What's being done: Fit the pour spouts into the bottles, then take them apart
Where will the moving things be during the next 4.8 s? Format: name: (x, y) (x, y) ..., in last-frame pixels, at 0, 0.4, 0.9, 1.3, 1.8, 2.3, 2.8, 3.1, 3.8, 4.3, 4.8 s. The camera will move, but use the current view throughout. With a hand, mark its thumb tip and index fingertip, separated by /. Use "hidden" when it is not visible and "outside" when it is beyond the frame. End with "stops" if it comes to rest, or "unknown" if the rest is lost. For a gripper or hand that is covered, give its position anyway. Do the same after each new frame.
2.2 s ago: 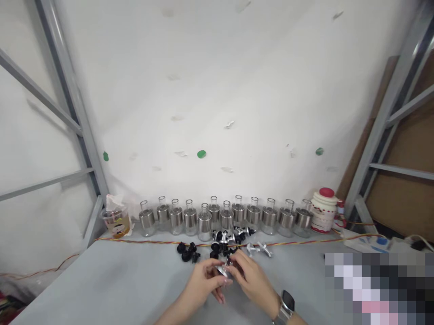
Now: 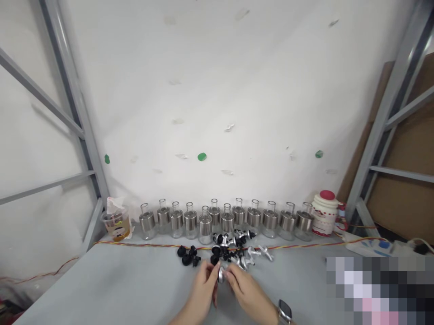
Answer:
silver pour spout cover: (222, 274) (222, 275) (223, 275) (225, 277) (224, 275) (224, 275) (224, 270) (221, 268) (213, 272) stops
black spout stopper: (218, 274) (219, 275) (219, 275) (220, 274) (219, 275) (219, 275) (217, 271) (192, 241) hidden hidden hidden
silver pour spout: hidden hidden hidden hidden hidden hidden hidden hidden (242, 235) (250, 231) (222, 263)
right hand: (226, 272)/(227, 284) (226, 272)/(229, 287) (224, 268)/(224, 282) (227, 264)/(225, 284) (231, 274)/(227, 281) (225, 262)/(230, 287) (233, 270)/(232, 283) (227, 263)/(224, 269) (253, 247)/(241, 238) (255, 233)/(249, 229) (238, 273)/(218, 254)

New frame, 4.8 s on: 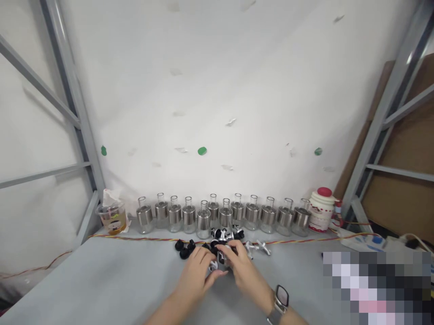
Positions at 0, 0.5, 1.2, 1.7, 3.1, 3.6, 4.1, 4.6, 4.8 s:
silver pour spout: hidden hidden hidden (235, 244) (220, 261) (221, 263) (220, 265) (219, 264) (208, 276)
left hand: (222, 272)/(219, 263) (223, 266)/(218, 269) (218, 253)/(214, 264) (207, 255)/(208, 255) (220, 266)/(219, 256) (216, 262)/(217, 267) (225, 273)/(218, 270) (223, 268)/(210, 269) (213, 256)/(202, 265)
right hand: (236, 266)/(217, 247) (232, 264)/(218, 250) (225, 263)/(219, 243) (236, 248)/(233, 236) (227, 267)/(218, 250) (225, 270)/(215, 253) (230, 269)/(215, 253) (228, 270)/(214, 259) (231, 257)/(227, 244)

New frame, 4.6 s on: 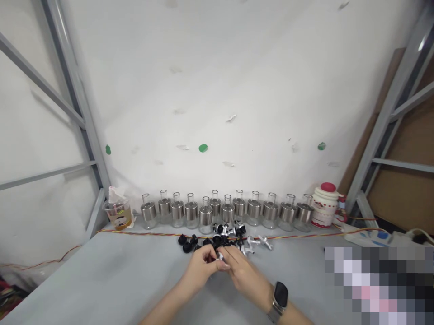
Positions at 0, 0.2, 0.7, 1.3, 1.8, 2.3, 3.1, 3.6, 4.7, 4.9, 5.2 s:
silver pour spout: (220, 257) (210, 268) hidden hidden hidden hidden hidden hidden hidden hidden hidden
silver pour spout: hidden hidden hidden (233, 231) (224, 249) (222, 252) (222, 251) (219, 252) hidden hidden hidden
left hand: (224, 261)/(211, 262) (215, 250)/(204, 258) (221, 265)/(216, 241) (219, 261)/(218, 240) (223, 258)/(221, 259) (221, 252)/(217, 260) (222, 249)/(214, 258) (218, 247)/(212, 257) (228, 273)/(221, 260) (230, 284)/(219, 265) (227, 290)/(216, 265)
right hand: (229, 263)/(216, 252) (233, 251)/(228, 238) (232, 246)/(229, 232) (240, 231)/(236, 227) (236, 254)/(224, 237) (228, 257)/(221, 245) (232, 255)/(222, 241) (238, 243)/(236, 234) (231, 266)/(219, 246) (230, 265)/(218, 252) (230, 265)/(217, 254)

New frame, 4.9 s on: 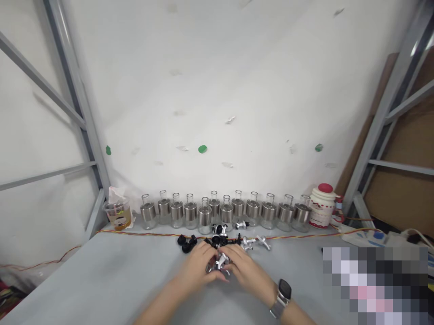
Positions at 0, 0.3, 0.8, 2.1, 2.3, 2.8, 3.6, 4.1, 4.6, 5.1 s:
silver pour spout cover: hidden hidden hidden (237, 246) (232, 246) (223, 257) (229, 262) (227, 261) (224, 256) (222, 260)
black spout stopper: hidden hidden hidden (244, 251) (241, 250) (230, 257) (238, 263) (235, 265) (230, 257) (229, 262)
left hand: (229, 284)/(218, 265) (226, 289)/(215, 265) (230, 293)/(216, 272) (212, 250)/(203, 249) (216, 254)/(209, 239) (223, 264)/(217, 261) (226, 269)/(224, 258) (220, 268)/(220, 270) (218, 250)/(219, 264) (214, 259)/(220, 260)
right hand: (229, 265)/(217, 252) (229, 265)/(216, 254) (230, 266)/(215, 254) (234, 250)/(233, 238) (228, 250)/(227, 244) (227, 246)/(227, 260) (230, 243)/(237, 267) (227, 247)/(235, 269) (229, 249)/(227, 262) (226, 245)/(230, 272)

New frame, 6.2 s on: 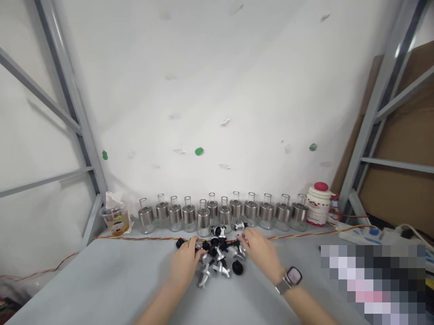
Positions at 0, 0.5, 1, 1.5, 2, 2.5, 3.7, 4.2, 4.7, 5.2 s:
silver pour spout with black cap: (240, 227) (241, 221) (225, 246) (219, 254) hidden hidden hidden hidden hidden hidden
silver and black pour spout: hidden hidden hidden hidden (234, 236) (224, 257) (219, 256) (217, 258) (220, 257) hidden
left hand: (202, 247)/(199, 244) (203, 246)/(202, 240) (221, 263)/(218, 259) (216, 252)/(209, 261) (214, 255)/(208, 261) (221, 270)/(218, 244) (216, 267)/(214, 269) (218, 270)/(217, 272) (228, 285)/(222, 279) (230, 279)/(225, 283)
right hand: (240, 238)/(242, 241) (247, 223)/(242, 219) (235, 252)/(220, 237) (227, 258)/(216, 244) (239, 241)/(232, 227) (229, 265)/(225, 240) (224, 262)/(212, 253) (224, 264)/(210, 251) (226, 254)/(223, 260) (221, 255)/(227, 271)

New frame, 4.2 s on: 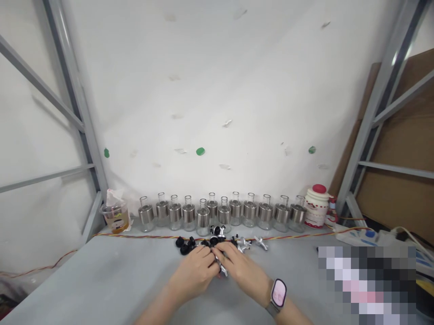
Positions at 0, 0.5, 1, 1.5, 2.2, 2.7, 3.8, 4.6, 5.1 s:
silver and black pour spout: hidden hidden hidden (242, 241) (221, 255) (221, 257) (225, 260) (220, 256) (221, 257)
left hand: (217, 269)/(216, 271) (227, 283)/(221, 278) (229, 278)/(224, 281) (210, 248)/(203, 258) (215, 258)/(217, 253) (218, 263)/(217, 262) (219, 265)/(222, 263) (215, 261)/(218, 260) (218, 248)/(221, 267)
right hand: (223, 262)/(210, 250) (225, 253)/(222, 258) (220, 254)/(226, 270) (238, 234)/(240, 245) (224, 241)/(224, 264) (222, 243)/(223, 266) (225, 241)/(227, 261) (223, 243)/(224, 267) (224, 257)/(226, 269)

